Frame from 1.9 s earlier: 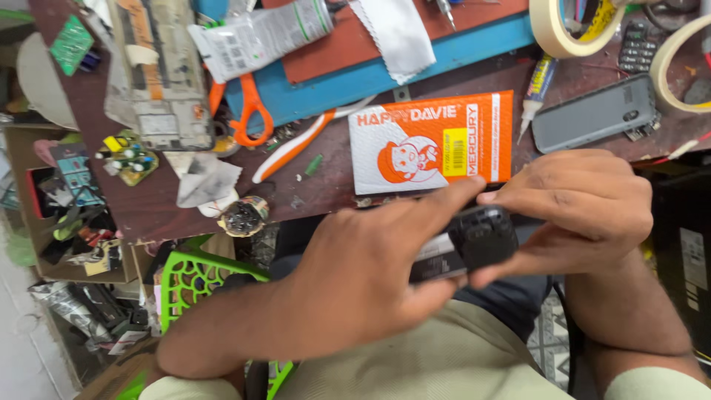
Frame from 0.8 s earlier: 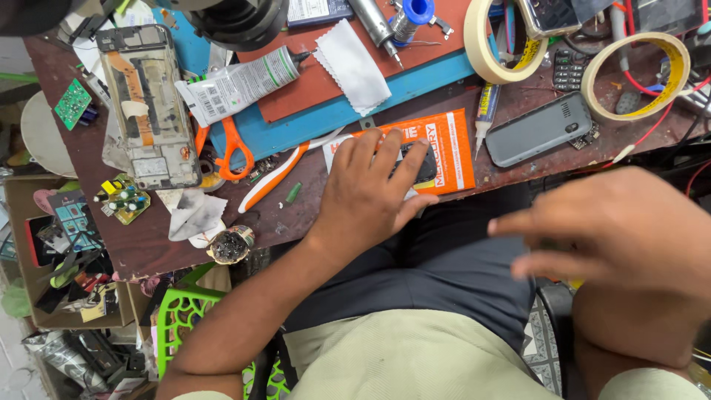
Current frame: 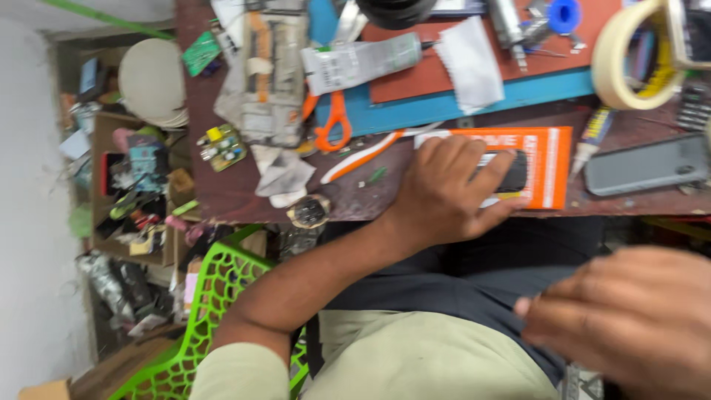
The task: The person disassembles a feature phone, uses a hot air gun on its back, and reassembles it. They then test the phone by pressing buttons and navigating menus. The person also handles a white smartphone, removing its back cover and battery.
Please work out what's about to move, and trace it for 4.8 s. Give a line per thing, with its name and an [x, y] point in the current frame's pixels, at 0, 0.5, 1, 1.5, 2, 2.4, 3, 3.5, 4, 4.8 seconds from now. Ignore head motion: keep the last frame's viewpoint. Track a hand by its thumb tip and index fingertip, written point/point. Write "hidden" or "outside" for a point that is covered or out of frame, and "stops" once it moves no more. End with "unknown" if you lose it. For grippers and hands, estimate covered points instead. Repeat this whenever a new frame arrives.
black feature phone without back cover: [492, 170] [489, 174] [485, 173] [486, 172] [491, 170] [491, 175] [492, 190] [485, 178] stops
gray pen-shaped electric screwdriver: [504, 19] [504, 19] [504, 19] [504, 19] [504, 19] [504, 19] [504, 19] [504, 19] [558, 4] [691, 189]
left hand: [519, 201]/[506, 153] [478, 172]/[490, 146] [471, 182]/[486, 145] [476, 177]/[487, 144] [475, 188]/[495, 142] [475, 184]/[491, 148] [483, 195]/[485, 166] [479, 184]/[484, 156] [477, 183]/[483, 155] [497, 204]/[484, 158]
right hand: [538, 348]/[528, 316] [492, 195]/[517, 168] [478, 190]/[509, 182] [487, 193]/[512, 186] [483, 185]/[511, 176] [487, 193]/[507, 179] [487, 204]/[501, 192] outside outside [639, 194]/[702, 167]

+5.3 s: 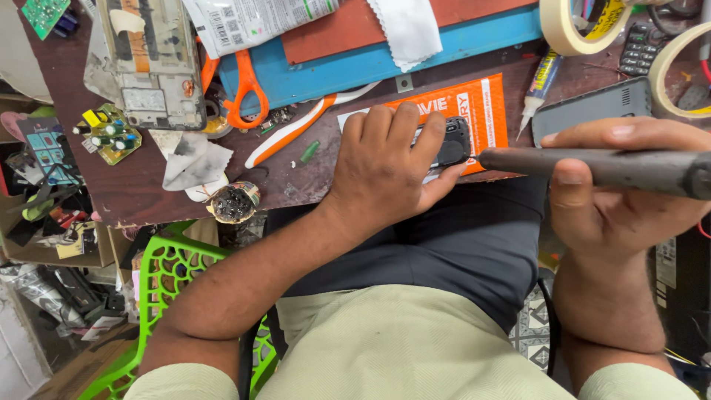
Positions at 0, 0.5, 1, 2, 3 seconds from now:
gray pen-shaped electric screwdriver: [611, 168] [603, 179] [587, 181] [596, 192] [584, 198]
right hand: [545, 163]/[631, 129] [524, 178]/[626, 122] [541, 188]/[691, 174] [590, 226]/[642, 200] [605, 223]/[646, 196]

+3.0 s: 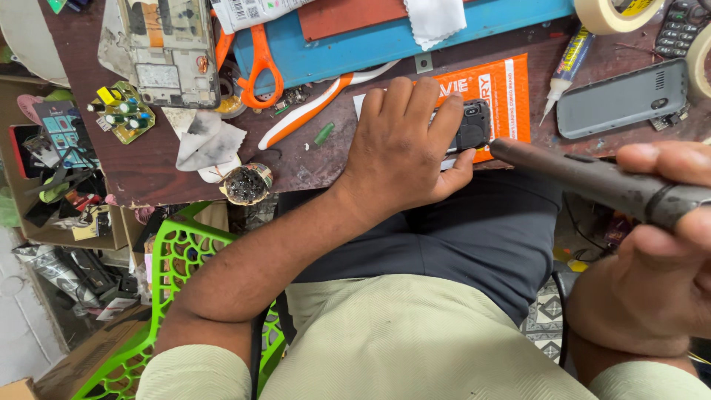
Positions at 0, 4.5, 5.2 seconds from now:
black feature phone without back cover: [458, 127] [450, 112] [453, 112]
gray pen-shaped electric screwdriver: [611, 184] hidden [651, 117]
left hand: [464, 157]/[450, 107] [460, 139]/[456, 82] [461, 138]/[458, 81]

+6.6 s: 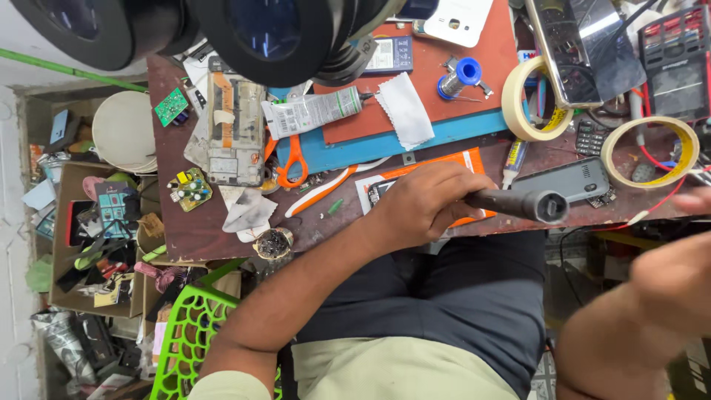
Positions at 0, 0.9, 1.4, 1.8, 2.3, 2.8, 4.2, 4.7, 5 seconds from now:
gray pen-shaped electric screwdriver: [509, 202] [466, 184] [456, 186] [460, 183] [457, 176] [452, 167] [477, 181] [470, 187] [477, 196]
corded soldering iron: hidden hidden hidden hidden outside [536, 243] [543, 244] [517, 257] [510, 258]
left hand: [471, 209]/[486, 188] [467, 205]/[471, 180] [466, 202]/[467, 179] [467, 201]/[467, 180] [466, 204]/[459, 180] [466, 202]/[462, 180] [470, 211]/[471, 180] stops
right hand: [591, 229]/[653, 213] [571, 295]/[575, 279] outside unknown

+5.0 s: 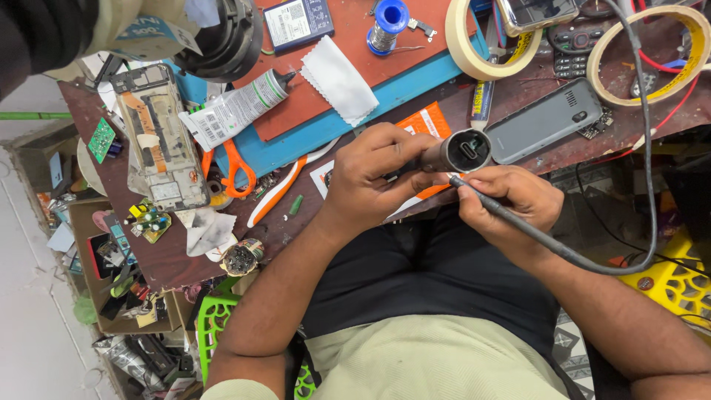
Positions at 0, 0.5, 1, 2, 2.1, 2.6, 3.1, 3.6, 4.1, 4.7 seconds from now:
gray pen-shaped electric screwdriver: [444, 157] [444, 158] [439, 160] [440, 158] [442, 159] [438, 158] [441, 158] [442, 156] [429, 154] [356, 97]
corded soldering iron: [502, 212] [495, 215] [490, 224] [484, 226] [483, 226] [480, 223] [482, 224] [482, 223] [490, 220] [510, 217]
left hand: [442, 180]/[438, 142] [442, 179]/[439, 142] [439, 180]/[434, 143] [440, 179]/[435, 144] [440, 178]/[435, 144] [442, 178]/[435, 149] [443, 179]/[435, 148] [443, 178]/[436, 146] [440, 179]/[433, 147] [413, 158]/[407, 120]
right hand: [463, 190]/[476, 187] [457, 193]/[473, 190] [450, 197]/[470, 197] [447, 198]/[469, 199] [447, 199]/[469, 199] [447, 200]/[469, 200] [447, 199]/[469, 200] [447, 199]/[469, 200] [455, 196]/[475, 198] [471, 192]/[492, 194]

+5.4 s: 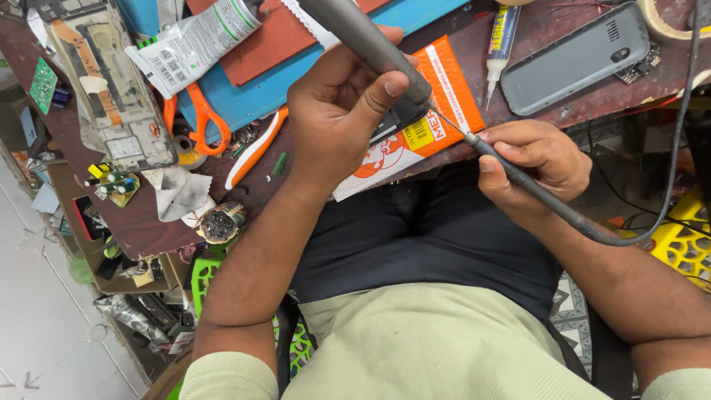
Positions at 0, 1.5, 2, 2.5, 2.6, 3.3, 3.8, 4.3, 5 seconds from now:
gray pen-shaped electric screwdriver: [358, 33] [382, 45] [379, 46] [385, 51] [387, 52] [391, 54] [390, 54] [388, 56] [392, 62]
corded soldering iron: [522, 180] [517, 184] [517, 184] [518, 186] [518, 186] [515, 188] [518, 187] [511, 189] [505, 193]
left hand: [400, 82]/[393, 47] [404, 88]/[401, 46] [396, 86]/[396, 45] [397, 83]/[398, 49] [397, 84]/[398, 51] [392, 77]/[400, 69] [385, 74]/[399, 65] [376, 74]/[394, 64] [375, 75]/[396, 67]
right hand: [481, 155]/[503, 153] [476, 160]/[498, 154] [477, 161]/[499, 155] [476, 162]/[500, 158] [475, 162]/[499, 157] [472, 165]/[499, 161] [473, 164]/[502, 163] [465, 168]/[493, 166] [458, 170]/[486, 176]

